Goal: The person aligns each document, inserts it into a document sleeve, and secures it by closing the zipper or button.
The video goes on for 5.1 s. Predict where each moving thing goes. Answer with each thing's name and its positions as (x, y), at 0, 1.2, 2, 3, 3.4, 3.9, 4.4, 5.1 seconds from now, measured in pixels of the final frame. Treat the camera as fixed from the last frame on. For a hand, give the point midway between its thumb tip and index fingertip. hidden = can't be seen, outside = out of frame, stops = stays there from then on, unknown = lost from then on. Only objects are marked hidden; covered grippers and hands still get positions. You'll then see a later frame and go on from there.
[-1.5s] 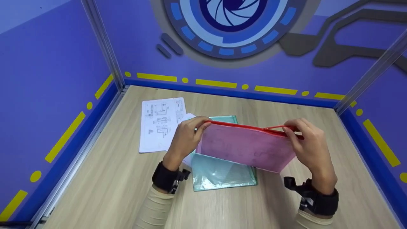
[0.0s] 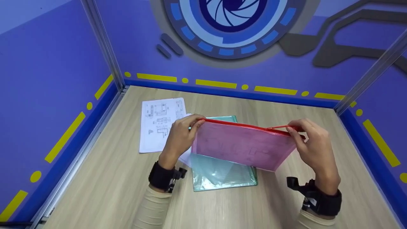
pink zippered document sleeve: (242, 144) (240, 141) (238, 138) (240, 137) (244, 123) (249, 86) (263, 94) (248, 115)
left hand: (208, 123) (204, 122) (201, 120) (198, 119) (191, 114) (183, 109) (202, 120) (211, 127)
right hand: (289, 129) (300, 127) (308, 125) (321, 123) (317, 115) (279, 118) (287, 117) (284, 121)

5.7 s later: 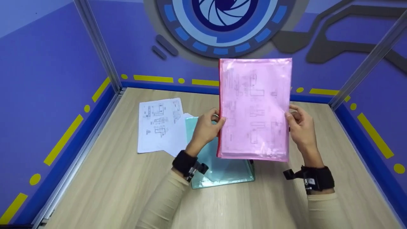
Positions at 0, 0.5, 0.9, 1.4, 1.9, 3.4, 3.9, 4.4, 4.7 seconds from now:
pink zippered document sleeve: (254, 109) (269, 130) (277, 133) stops
left hand: (227, 121) (247, 136) (256, 135) (261, 141) (260, 137) (194, 117) (195, 120) (195, 121) (201, 124)
right hand: (287, 112) (294, 130) (302, 136) (278, 132) (270, 135) unknown

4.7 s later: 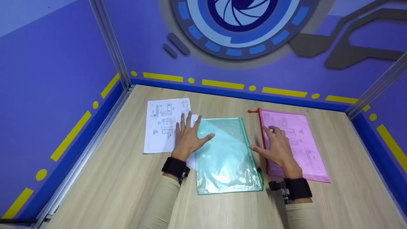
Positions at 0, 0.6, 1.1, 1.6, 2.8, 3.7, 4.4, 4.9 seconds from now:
green zippered document sleeve: (224, 153) (223, 153) (224, 153) (248, 130) (278, 126) (280, 139) (273, 143) (272, 143)
left hand: (210, 128) (216, 145) (215, 145) (240, 140) (246, 138) (243, 140) (234, 138) (232, 137)
right hand: (258, 139) (251, 156) (247, 148) (255, 133) (244, 144) (255, 141) (262, 139) (263, 138)

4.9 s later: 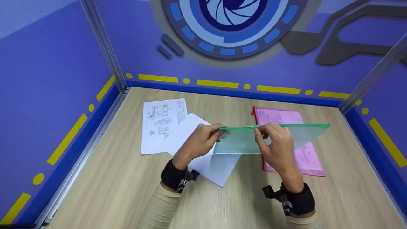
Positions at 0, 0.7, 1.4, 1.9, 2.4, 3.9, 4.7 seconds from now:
green zippered document sleeve: (266, 139) (264, 139) (263, 139) (262, 139) (262, 139) (259, 138) (257, 138)
left hand: (227, 134) (224, 134) (223, 133) (223, 132) (223, 132) (220, 131) (218, 130)
right hand: (258, 135) (262, 133) (264, 132) (266, 132) (267, 131) (274, 131) (277, 130)

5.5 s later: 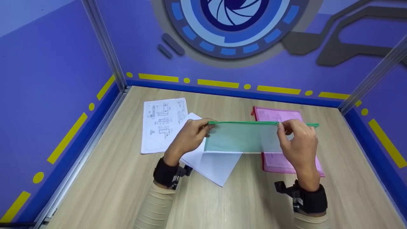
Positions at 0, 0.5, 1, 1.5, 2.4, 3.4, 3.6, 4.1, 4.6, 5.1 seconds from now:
green zippered document sleeve: (256, 137) (253, 136) (253, 136) (250, 137) (247, 135) (244, 136) (245, 137) (243, 140) (260, 127) (280, 124)
left hand: (217, 129) (215, 127) (214, 126) (212, 126) (209, 129) (207, 126) (205, 125) (204, 124) (217, 125) (232, 136)
right hand: (282, 129) (286, 128) (290, 127) (292, 127) (298, 127) (308, 123) (311, 122) (311, 122) (281, 129) (284, 125)

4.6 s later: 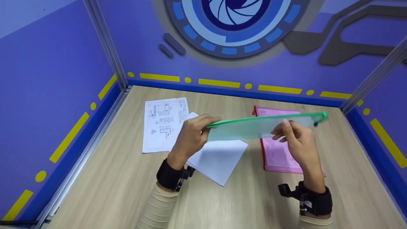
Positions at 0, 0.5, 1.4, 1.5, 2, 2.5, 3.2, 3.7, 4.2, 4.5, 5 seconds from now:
green zippered document sleeve: (261, 127) (281, 123) (305, 140) (302, 142) (282, 153) (279, 156) (278, 154) stops
left hand: (218, 125) (233, 135) (279, 147) (278, 148) (263, 156) (259, 159) (259, 164) unknown
right hand: (282, 128) (285, 125) (279, 134) (278, 135) (262, 143) (260, 148) (260, 146) (263, 146) (272, 145) (275, 149) (284, 139)

